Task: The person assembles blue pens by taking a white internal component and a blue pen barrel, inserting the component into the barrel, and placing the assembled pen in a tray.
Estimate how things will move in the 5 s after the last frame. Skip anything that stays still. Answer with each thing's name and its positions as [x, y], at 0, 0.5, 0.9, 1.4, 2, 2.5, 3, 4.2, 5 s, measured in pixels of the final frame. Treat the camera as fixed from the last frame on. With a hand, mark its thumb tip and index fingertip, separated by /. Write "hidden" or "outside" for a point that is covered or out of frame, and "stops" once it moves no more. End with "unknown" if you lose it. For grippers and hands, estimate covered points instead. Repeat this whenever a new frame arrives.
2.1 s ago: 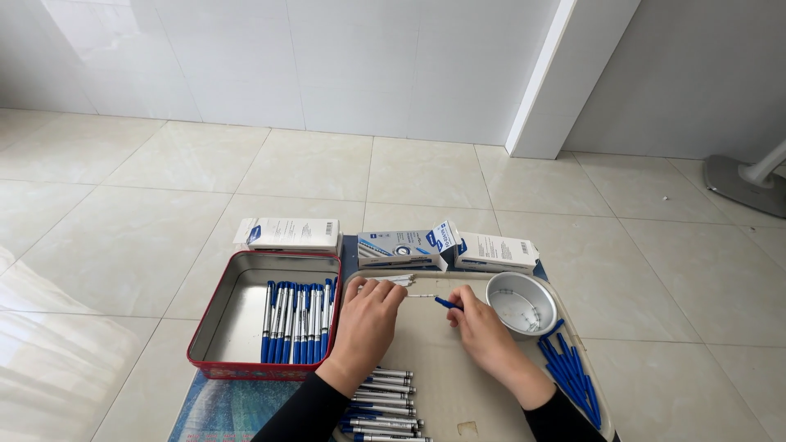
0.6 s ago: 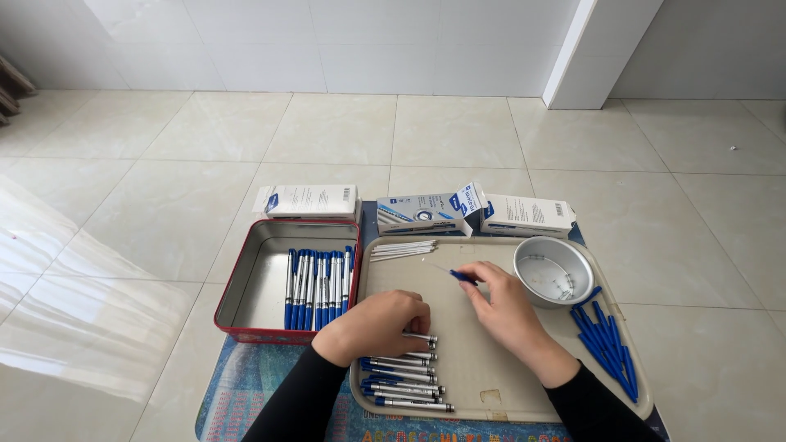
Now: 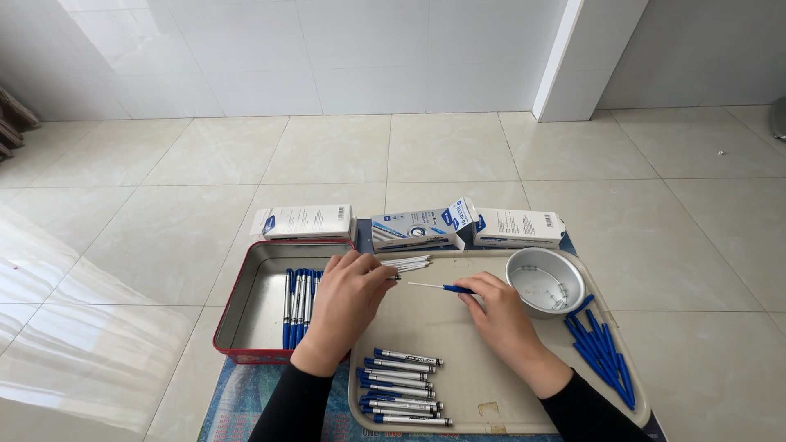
blue pen barrel: [459, 290] [455, 291] [442, 301] [451, 300] [450, 300] [449, 300] [449, 303] [447, 305] [422, 336]
silver pen body with blue clicker: [391, 279] [398, 286] [415, 300] [421, 299] [420, 299] [420, 299] [421, 301] [423, 304] [381, 285]
left hand: [394, 283]/[399, 277] [401, 290]/[405, 282] [421, 303]/[421, 295] [427, 302]/[426, 294] [427, 303]/[425, 294] [428, 304]/[425, 295] [428, 304]/[424, 298] [432, 308]/[418, 308] [359, 260]/[394, 304]
right hand: [465, 296]/[454, 284] [461, 295]/[449, 285] [444, 308]/[434, 295] [441, 303]/[441, 300] [438, 306]/[440, 300] [440, 307]/[438, 296] [435, 313]/[434, 299] [440, 310]/[436, 310] [449, 299]/[431, 325]

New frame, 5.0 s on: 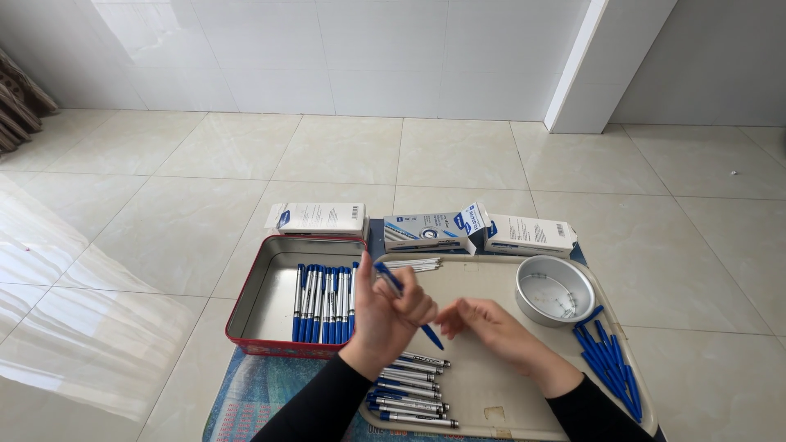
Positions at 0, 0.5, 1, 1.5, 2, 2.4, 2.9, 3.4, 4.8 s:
blue pen barrel: [432, 336] [423, 338] [339, 284] hidden hidden hidden hidden hidden hidden
silver pen body with blue clicker: [393, 284] [387, 284] [273, 252] [305, 238] hidden hidden hidden hidden hidden
white pen refill: hidden hidden hidden hidden hidden hidden hidden [424, 261] [456, 265]
left hand: [373, 258]/[406, 303] [376, 258]/[417, 279] [243, 245]/[288, 246] [306, 252]/[299, 219] [337, 285]/[339, 280] [393, 288]/[404, 267] [396, 279]/[399, 266] [396, 281]/[398, 269] [418, 275]/[433, 260]
right hand: [459, 301]/[439, 327] [467, 283]/[440, 314] [472, 281]/[443, 314] [467, 284]/[440, 317] [456, 300]/[442, 320] [508, 284]/[501, 279] [554, 290]/[548, 285] [557, 299]/[547, 292] [482, 278]/[477, 265]

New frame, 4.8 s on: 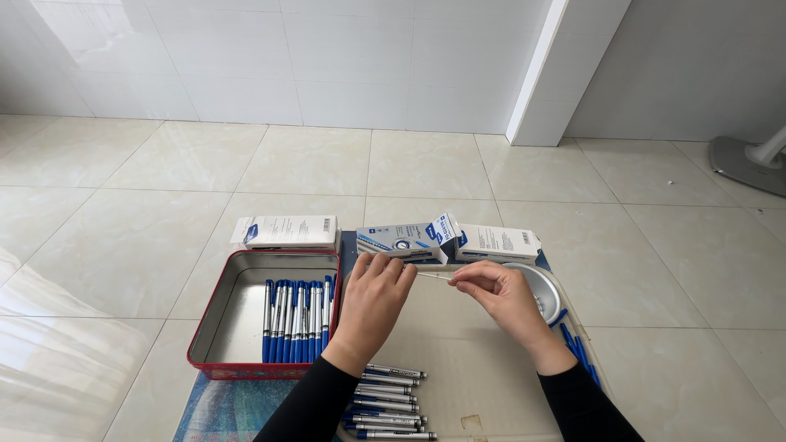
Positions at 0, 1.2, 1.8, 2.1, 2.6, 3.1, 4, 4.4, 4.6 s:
white pen refill: [431, 275] [437, 284] [426, 272] [416, 265] [416, 267] [419, 276] [431, 261] [421, 278] hidden
blue pen barrel: hidden [564, 374] [465, 281] [453, 268] [452, 273] [446, 280] [451, 277] stops
silver pen body with blue clicker: hidden hidden hidden hidden hidden [396, 371] [407, 371] [435, 356] [433, 300]
left hand: [394, 287]/[409, 272] [399, 287]/[413, 287] [391, 277]/[403, 274] [383, 274]/[393, 268] [386, 276]/[395, 269] [395, 278]/[400, 277] [420, 374]/[417, 371] [440, 361]/[435, 358] [436, 306]/[437, 303]
right hand: [457, 288]/[451, 275] [557, 384]/[563, 377] [472, 292]/[465, 274] [461, 276]/[455, 266] [458, 279]/[451, 269] [450, 287]/[444, 277] stops

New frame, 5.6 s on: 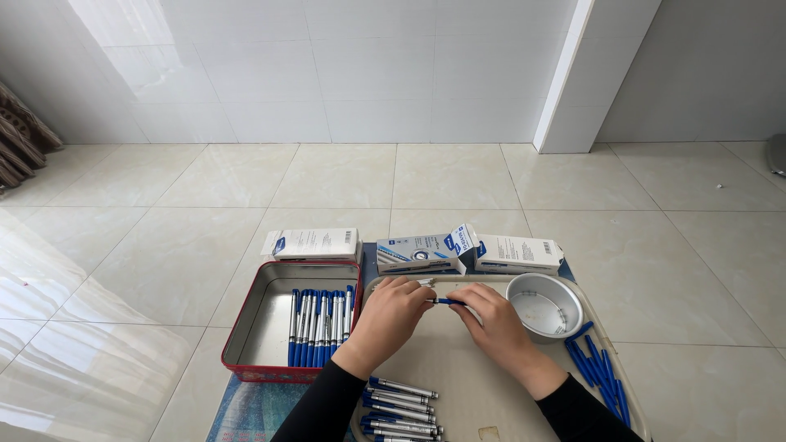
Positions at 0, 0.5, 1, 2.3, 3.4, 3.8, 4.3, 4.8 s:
blue pen barrel: [452, 302] [453, 309] [450, 308] [460, 304] [452, 308] [455, 300] [439, 336] [430, 345]
silver pen body with blue clicker: [430, 301] [437, 305] hidden [436, 303] [425, 293] [420, 289] [404, 301] [396, 295]
left hand: [431, 303]/[432, 299] [438, 308]/[441, 304] [440, 307]/[440, 305] [442, 306]/[437, 302] [432, 306]/[435, 313] [441, 297]/[424, 270] [387, 269]/[439, 286] [386, 268]/[423, 261]
right hand: [450, 306]/[446, 298] [455, 298]/[447, 302] [449, 305]/[449, 302] [450, 305]/[448, 312] [452, 307]/[442, 316] [455, 296]/[454, 317] [432, 341]/[427, 339] [453, 301]/[439, 317]

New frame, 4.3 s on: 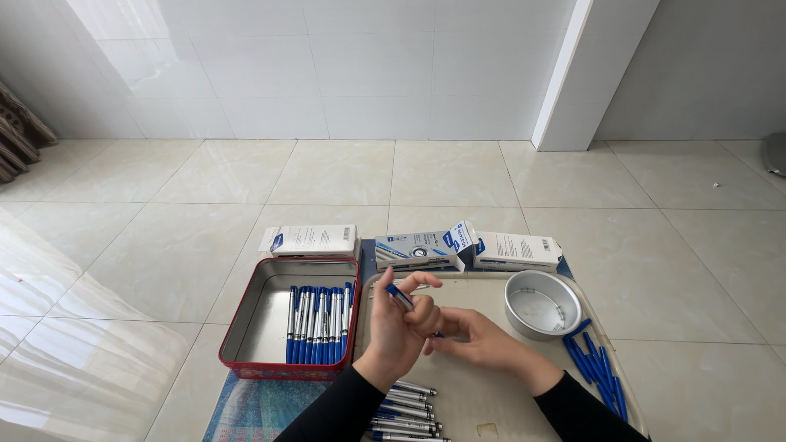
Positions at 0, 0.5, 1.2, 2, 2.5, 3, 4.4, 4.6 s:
blue pen barrel: [437, 334] [429, 343] [426, 344] [426, 344] hidden hidden [269, 341] [269, 341]
silver pen body with blue clicker: [403, 298] [394, 293] [392, 290] [393, 288] [276, 247] hidden [267, 305] [267, 305]
left hand: [386, 267]/[438, 283] [384, 265]/[421, 258] [382, 267]/[417, 263] [374, 259]/[418, 262] [280, 256]/[283, 261] [285, 300]/[281, 301] [397, 298]/[395, 293] [398, 298]/[395, 298]
right hand: [430, 339]/[425, 337] [452, 298]/[437, 315] [451, 296]/[438, 315] [450, 297]/[436, 316] [449, 296]/[436, 318] [450, 292]/[437, 313] [530, 290]/[524, 288] [528, 294]/[524, 290]

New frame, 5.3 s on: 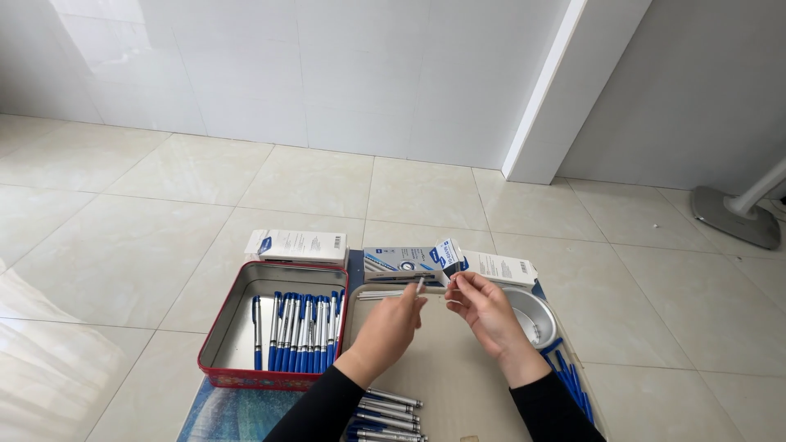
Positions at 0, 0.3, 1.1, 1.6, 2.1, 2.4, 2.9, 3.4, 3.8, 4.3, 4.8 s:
white pen refill: [419, 287] [442, 302] [437, 301] [433, 292] [437, 296] [438, 301] [407, 294] [407, 285] [407, 288] hidden hidden
blue pen barrel: hidden hidden hidden hidden [560, 372] [536, 379] [434, 295] [447, 288] [447, 291] [426, 313] [443, 297]
left hand: [422, 303]/[418, 302] [438, 312]/[414, 333] [436, 312]/[411, 334] [428, 308]/[415, 327] [433, 312]/[412, 329] [433, 312]/[420, 323] [388, 299]/[394, 283] [376, 309]/[386, 281] [376, 312]/[384, 284] [390, 308]/[394, 298] [426, 305]/[438, 288]
right hand: [459, 278]/[454, 280] [460, 279]/[455, 281] [452, 282]/[448, 289] [484, 291]/[483, 288] [549, 375]/[555, 374] [536, 387]/[539, 384] [450, 302]/[438, 291] [458, 294]/[451, 285] [458, 297]/[450, 288] [428, 321]/[422, 309] [442, 306]/[437, 301]

